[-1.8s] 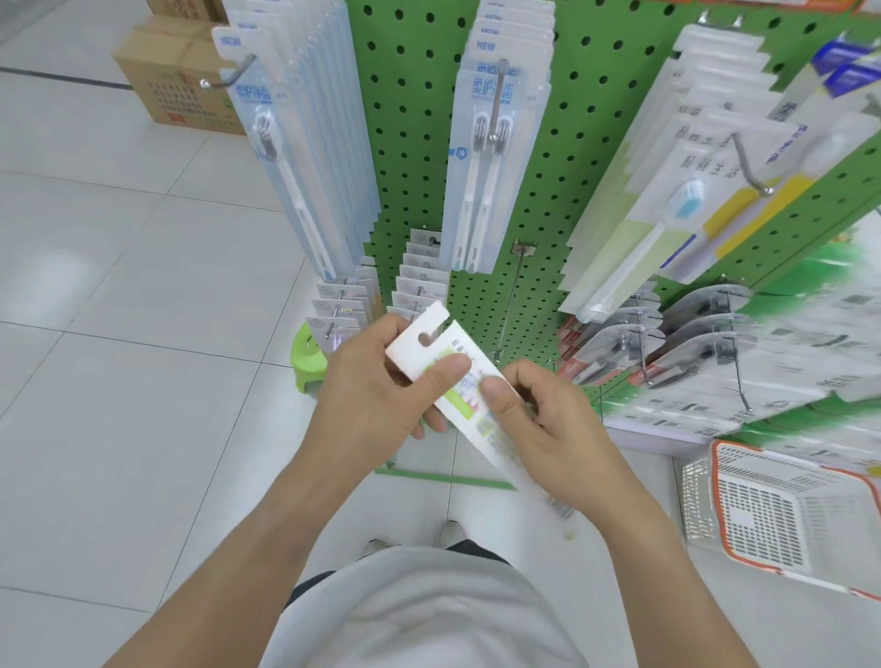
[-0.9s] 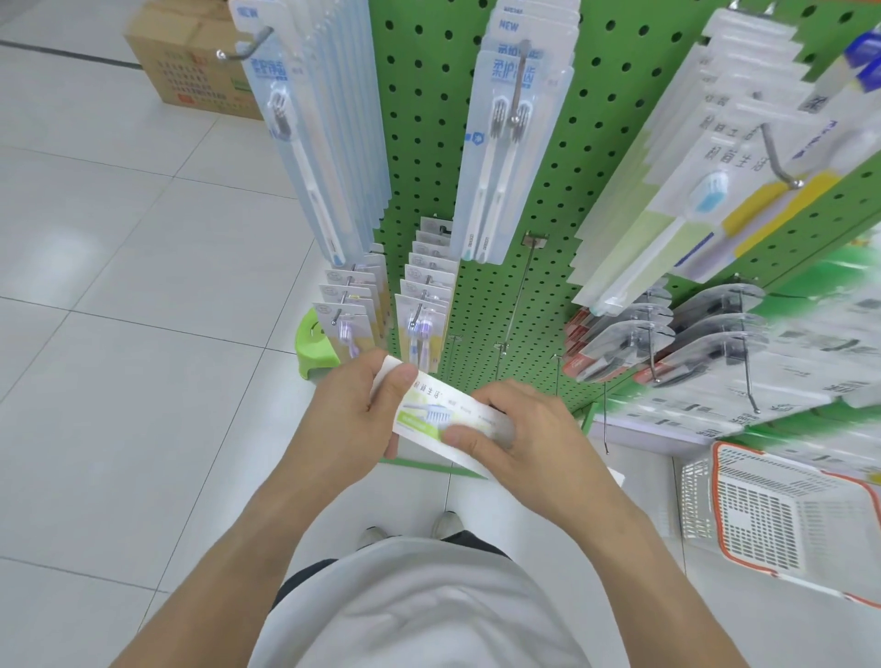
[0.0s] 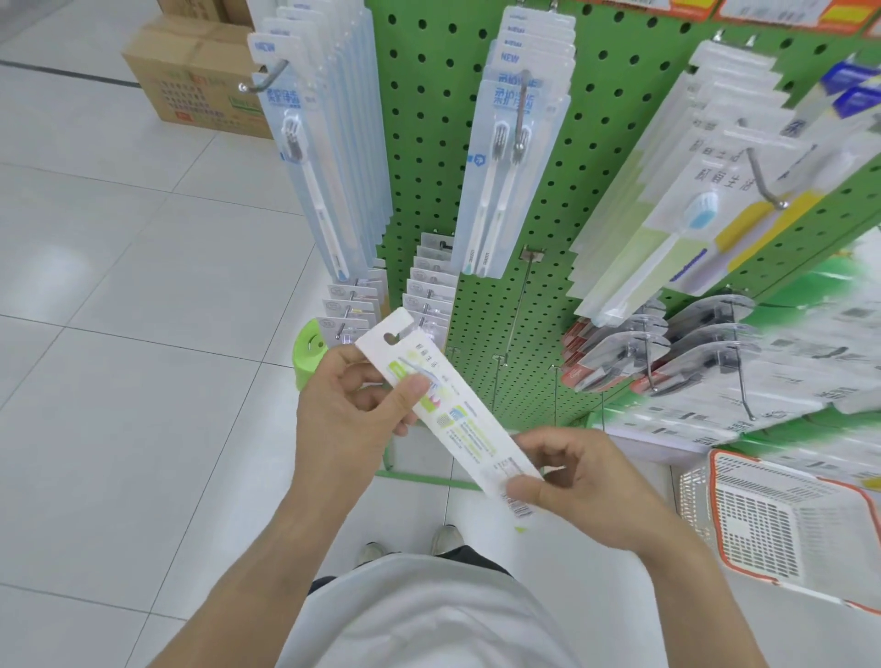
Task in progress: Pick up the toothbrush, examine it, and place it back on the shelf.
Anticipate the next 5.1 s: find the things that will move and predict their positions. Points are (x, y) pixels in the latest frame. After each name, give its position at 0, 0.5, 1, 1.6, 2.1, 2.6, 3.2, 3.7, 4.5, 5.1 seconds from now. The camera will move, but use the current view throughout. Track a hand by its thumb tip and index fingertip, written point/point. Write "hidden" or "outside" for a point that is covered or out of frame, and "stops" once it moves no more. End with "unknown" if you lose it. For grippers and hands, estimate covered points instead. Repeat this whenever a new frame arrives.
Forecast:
green and white toothbrush pack: (452, 410) (462, 385) (572, 359) (682, 326) (667, 283) (675, 247) stops
yellow and white FROG toothbrush pack: (778, 204) (778, 204) (778, 204) (778, 204) (778, 204) (778, 204) (775, 183) (816, 243) (866, 371) (551, 449)
left hand: (421, 378)/(391, 364) (472, 370)/(474, 374) (575, 357)/(578, 351) (654, 318)/(697, 289) (658, 273)/(647, 270) (654, 246)/(649, 251) (650, 235)/(634, 210) (643, 262)/(654, 253) (683, 378)/(697, 380) (605, 331)/(599, 364)
right hand: (504, 483)/(493, 455) (462, 481)/(478, 443) (548, 410)/(595, 395) (653, 376)/(748, 320) (638, 341)/(718, 271) (775, 275)/(793, 259) (816, 161)/(812, 174) outside outside (610, 388)/(604, 395)

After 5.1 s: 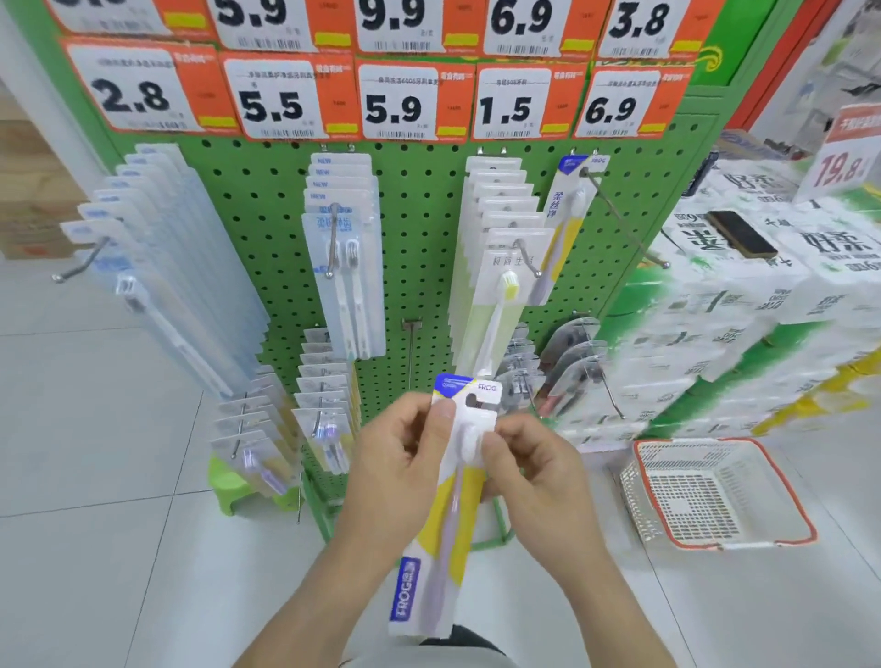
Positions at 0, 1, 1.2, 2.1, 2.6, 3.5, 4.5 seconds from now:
yellow and white FROG toothbrush pack: (449, 507) (298, 610) (306, 599) (282, 572) (278, 541) (277, 505) (273, 524)
left hand: (454, 394)/(460, 422) (325, 546)/(319, 470) (329, 530)/(315, 459) (278, 502)/(267, 481) (285, 502)/(290, 483) (309, 508)/(302, 481) (263, 499)/(271, 502)
right hand: (482, 436)/(476, 445) (348, 489)/(331, 420) (335, 518)/(333, 432) (317, 584)/(312, 531) (311, 590)/(320, 580) (355, 584)/(324, 565) (363, 595)/(329, 573)

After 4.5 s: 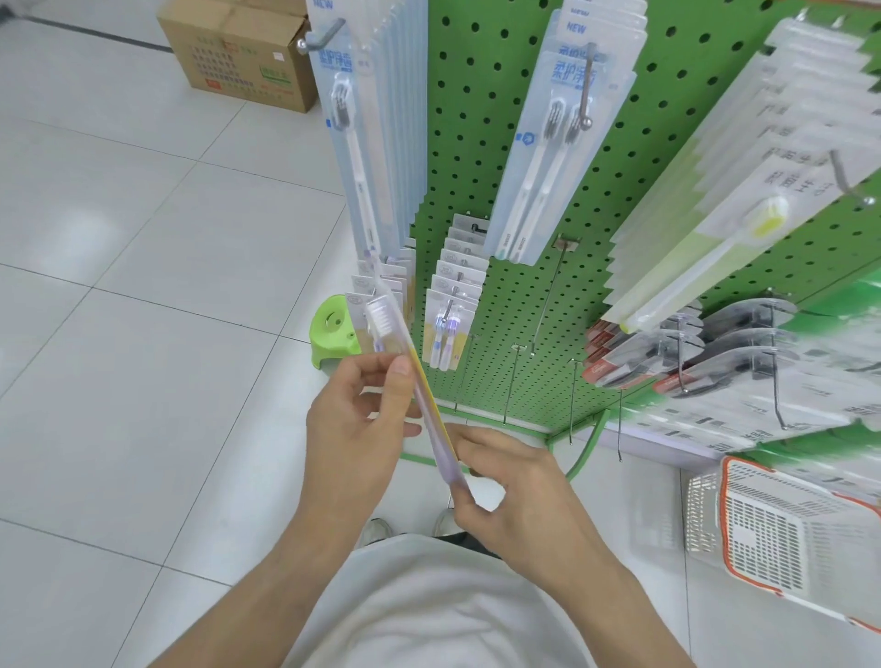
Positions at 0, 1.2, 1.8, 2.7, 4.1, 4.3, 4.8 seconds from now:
yellow and white FROG toothbrush pack: (416, 386) (489, 479) (485, 474) (446, 440) (479, 365) (474, 387) (639, 414)
left hand: (404, 359)/(405, 366) (466, 437)/(477, 471) (471, 468)/(490, 450) (441, 413)/(443, 403) (496, 321)/(476, 369) (515, 316)/(488, 342) (652, 386)/(674, 374)
right hand: (460, 483)/(435, 450) (498, 362)/(509, 359) (500, 366)/(499, 349) (440, 516)/(441, 407) (450, 450)/(504, 328) (446, 447)/(516, 341) (632, 440)/(629, 426)

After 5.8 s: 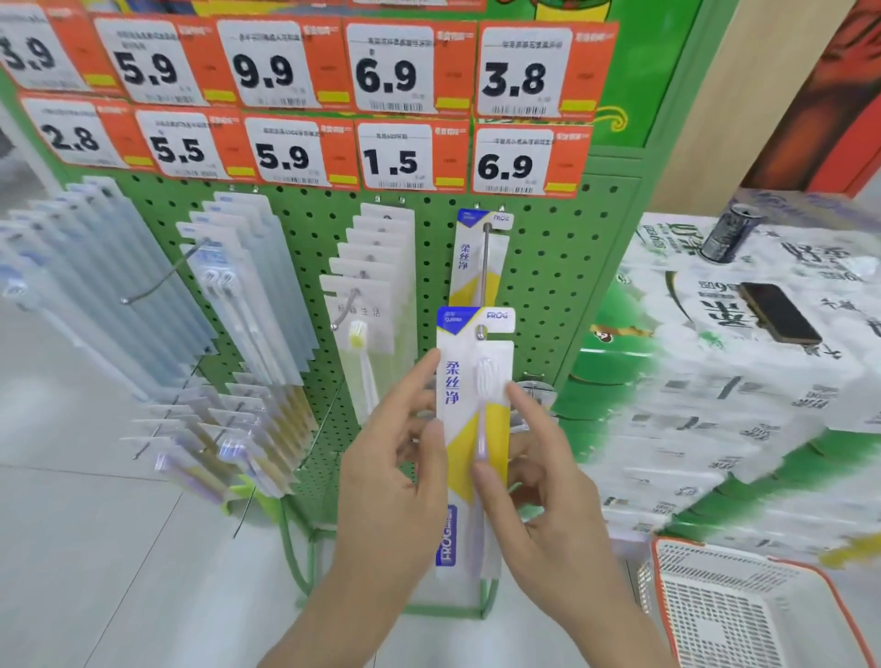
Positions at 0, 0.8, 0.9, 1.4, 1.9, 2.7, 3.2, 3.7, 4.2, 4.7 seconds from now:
yellow and white FROG toothbrush pack: (472, 441) (488, 342) (482, 332) (479, 323) (477, 315) (473, 324) (465, 322) stops
yellow and white FROG toothbrush pack: (476, 273) (476, 273) (476, 273) (479, 242) (500, 293) (533, 316) (557, 445) (467, 596) (425, 616) (413, 629)
left hand: (437, 424)/(444, 353) (490, 314)/(494, 286) (491, 307)/(492, 276) (489, 296)/(490, 271) (492, 299)/(495, 272) (483, 328)/(472, 274) (490, 449)/(496, 442) (454, 484)/(468, 497) (409, 509)/(416, 501) (396, 544)/(395, 517)
right hand: (478, 469)/(506, 390) (505, 350)/(504, 298) (517, 311)/(513, 277) (500, 230)/(498, 214) (501, 249)/(493, 235) (516, 264)/(494, 258) (577, 391)/(579, 385) (489, 508)/(479, 489) (424, 476)/(420, 478) (418, 508)/(405, 475)

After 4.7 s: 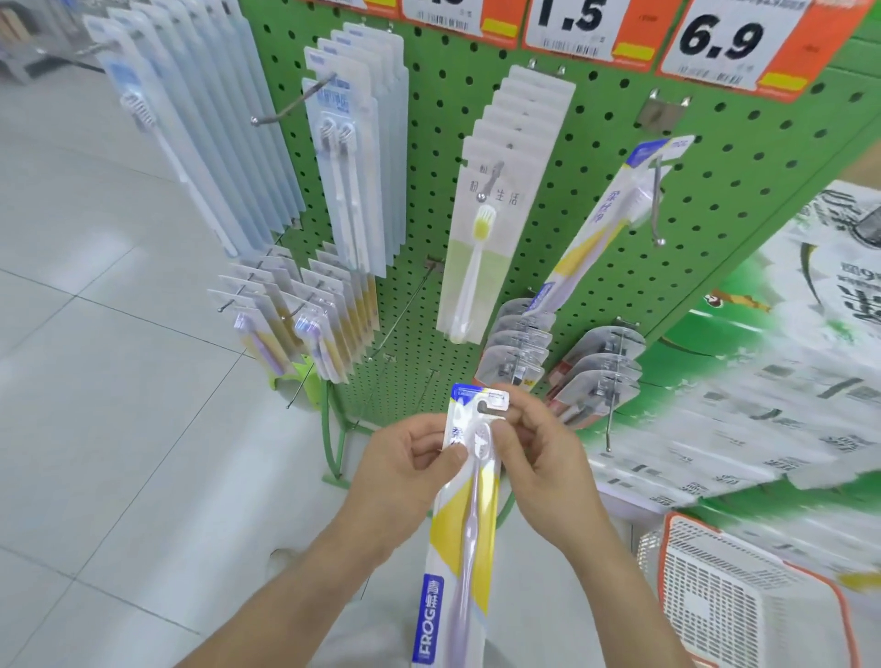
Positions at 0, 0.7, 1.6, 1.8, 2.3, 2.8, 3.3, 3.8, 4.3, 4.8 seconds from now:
yellow and white FROG toothbrush pack: (464, 530) (470, 529) (479, 487) (489, 496) (476, 484) (461, 495) (410, 472) (424, 487) (462, 526) (482, 531)
left hand: (464, 451)/(467, 426) (474, 494)/(473, 423) (465, 529)/(469, 494) (464, 537)/(480, 500) (469, 500)/(457, 432) (445, 476)/(465, 447) (396, 444)/(403, 433) (421, 445)/(421, 443) (448, 458)/(459, 488) (472, 456)/(480, 499)
right hand: (492, 424)/(485, 389) (488, 473)/(497, 395) (484, 492)/(487, 449) (511, 451)/(509, 481) (486, 459)/(488, 475) (479, 456)/(502, 428) (423, 575)/(425, 526) (431, 573)/(446, 568) (470, 467)/(493, 505) (481, 449)/(488, 462)

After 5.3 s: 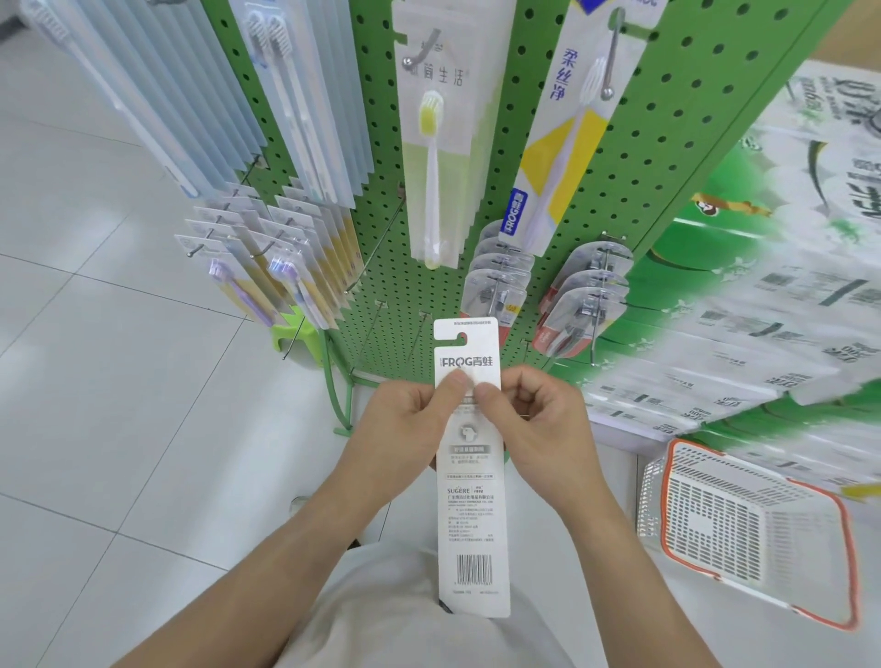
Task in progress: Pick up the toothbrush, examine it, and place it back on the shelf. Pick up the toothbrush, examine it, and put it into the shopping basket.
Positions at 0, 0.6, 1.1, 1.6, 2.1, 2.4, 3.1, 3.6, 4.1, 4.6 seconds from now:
yellow and white FROG toothbrush pack: (471, 466) (482, 468) (486, 462) (561, 526) (724, 513) (720, 517) (698, 522) (698, 522) (698, 522) hidden
left hand: (465, 371)/(465, 432) (487, 385)/(483, 388) (468, 406)/(471, 418) (601, 513)/(611, 525) (842, 572)/(846, 580) (796, 530)/(791, 531) (759, 528)/(761, 531) (736, 548)/(734, 552) (479, 543)/(487, 552) (248, 424)/(251, 427)
right hand: (475, 383)/(483, 407) (507, 537)/(505, 507) (571, 572)/(536, 548) outside/(694, 599) (868, 589)/(878, 571) (802, 543)/(805, 545) (763, 587)/(765, 585) (759, 541)/(758, 543) (553, 530)/(552, 533) (323, 404)/(328, 402)

